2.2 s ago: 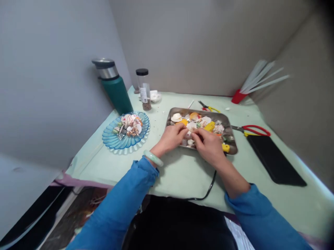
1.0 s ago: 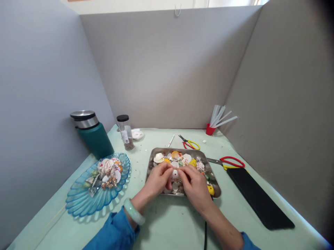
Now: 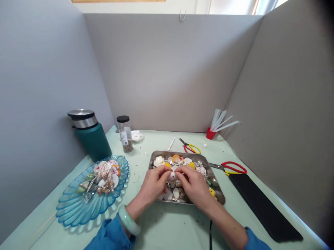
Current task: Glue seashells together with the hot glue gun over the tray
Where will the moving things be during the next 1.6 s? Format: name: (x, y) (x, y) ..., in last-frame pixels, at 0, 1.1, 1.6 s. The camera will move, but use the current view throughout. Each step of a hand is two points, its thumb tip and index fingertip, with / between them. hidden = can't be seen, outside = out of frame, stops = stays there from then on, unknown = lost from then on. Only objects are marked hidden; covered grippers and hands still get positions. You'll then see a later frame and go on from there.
left hand: (172, 171)/(174, 175) (177, 180)/(174, 164) (171, 172)/(178, 171)

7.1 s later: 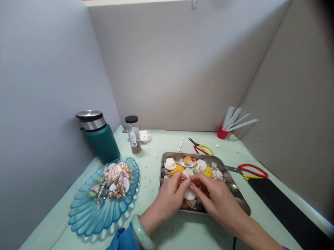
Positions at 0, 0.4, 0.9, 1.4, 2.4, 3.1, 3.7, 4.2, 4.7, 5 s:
white seashell craft piece: (189, 192) (187, 185) (193, 185) (192, 183) (198, 173) (195, 175) (191, 186) stops
left hand: (190, 180)/(190, 186) (185, 176)/(185, 180) (193, 176)/(190, 179) (193, 175)/(189, 177) (198, 191)/(190, 200) (189, 181)/(186, 179) (193, 177)/(189, 179) stops
right hand: (193, 186)/(190, 187) (195, 180)/(192, 175) (200, 181)/(198, 180) (197, 177)/(195, 179) (206, 168)/(204, 167) (204, 172)/(201, 171) (197, 180)/(194, 180) (198, 181)/(194, 183) (197, 182)/(193, 178) (199, 183)/(193, 183)

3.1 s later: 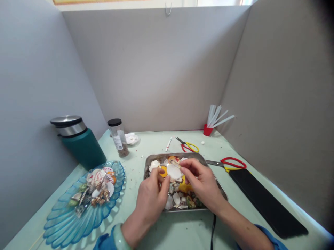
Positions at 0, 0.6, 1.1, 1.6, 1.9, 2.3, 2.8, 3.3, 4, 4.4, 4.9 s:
white seashell craft piece: (174, 171) (171, 182) (171, 182) (171, 183) (171, 182) (171, 183) (172, 184) (171, 187) (171, 184) (169, 181) (165, 179)
yellow hot glue gun: (186, 186) (186, 186) (186, 186) (186, 186) (186, 186) (186, 186) (186, 186) (186, 186) (186, 186) (186, 186) (191, 181)
right hand: (182, 168)/(179, 167) (176, 176)/(174, 176) (177, 176)/(173, 179) (176, 178)/(172, 175) (178, 178)/(172, 179) (177, 178)/(172, 180) (176, 179)/(171, 176) (176, 181)/(174, 183) (176, 180)/(172, 179) (182, 174)/(182, 173) (196, 187)/(199, 181)

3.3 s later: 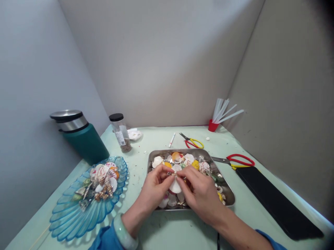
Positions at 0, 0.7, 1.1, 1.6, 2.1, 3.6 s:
white seashell craft piece: (175, 185) (175, 182) (173, 179) (168, 176) (168, 177) (166, 174)
yellow hot glue gun: (196, 166) (196, 166) (196, 166) (196, 179) (210, 165) (190, 183)
left hand: (178, 175)/(173, 175) (178, 174)/(176, 174) (174, 170)/(173, 176) (172, 171)/(169, 176) (173, 170)/(172, 177) (171, 167)/(169, 175)
right hand: (180, 179)/(178, 180) (181, 178)/(176, 177) (187, 171)/(187, 171) (200, 185)/(204, 178) (206, 171)/(196, 163) (186, 195)/(185, 194)

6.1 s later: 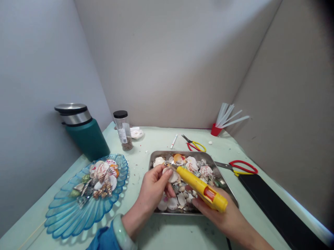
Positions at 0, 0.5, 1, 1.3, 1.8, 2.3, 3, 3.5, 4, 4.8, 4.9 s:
white seashell craft piece: (171, 174) (168, 172) (171, 175) (171, 176) (170, 174) (170, 176) (169, 173) (172, 177) (177, 177) (176, 180) (176, 181)
yellow hot glue gun: (201, 188) (200, 189) (199, 190) (198, 191) (198, 189) (197, 191) (206, 183) (194, 169) stops
left hand: (173, 169)/(171, 177) (172, 166)/(168, 174) (174, 169)/(172, 177) (176, 170)/(174, 178) (173, 168)/(171, 176) (174, 170)/(173, 178) (171, 167)/(169, 175) (176, 171)/(173, 177) (175, 168)/(180, 174) (173, 168)/(179, 179) (173, 168)/(179, 180)
right hand: (193, 197)/(190, 193) (192, 197)/(192, 199) (192, 199)/(195, 205) (192, 199)/(196, 206) (192, 198)/(196, 205) (191, 199)/(195, 205) (203, 191)/(201, 187) (187, 175)/(187, 175) (187, 176)/(186, 184) stops

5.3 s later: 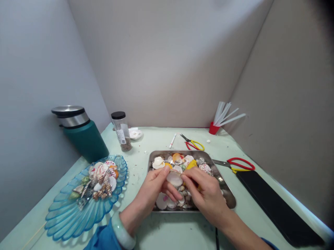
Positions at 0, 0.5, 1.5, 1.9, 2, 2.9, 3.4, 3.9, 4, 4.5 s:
left hand: (171, 166)/(177, 179) (170, 165)/(175, 180) (177, 171)/(176, 183) (176, 172)/(175, 186) (176, 173)/(175, 187) (171, 167)/(181, 173) (171, 166)/(180, 177) (175, 170)/(175, 176) (173, 169)/(174, 176) (172, 167)/(174, 177)
right hand: (185, 177)/(182, 184) (184, 180)/(182, 185) (184, 177)/(183, 185) (184, 179)/(182, 186) (184, 179)/(182, 186) (186, 180)/(180, 176) (186, 177)/(182, 178) (186, 175)/(184, 177) (186, 175)/(184, 178) (186, 176)/(186, 181)

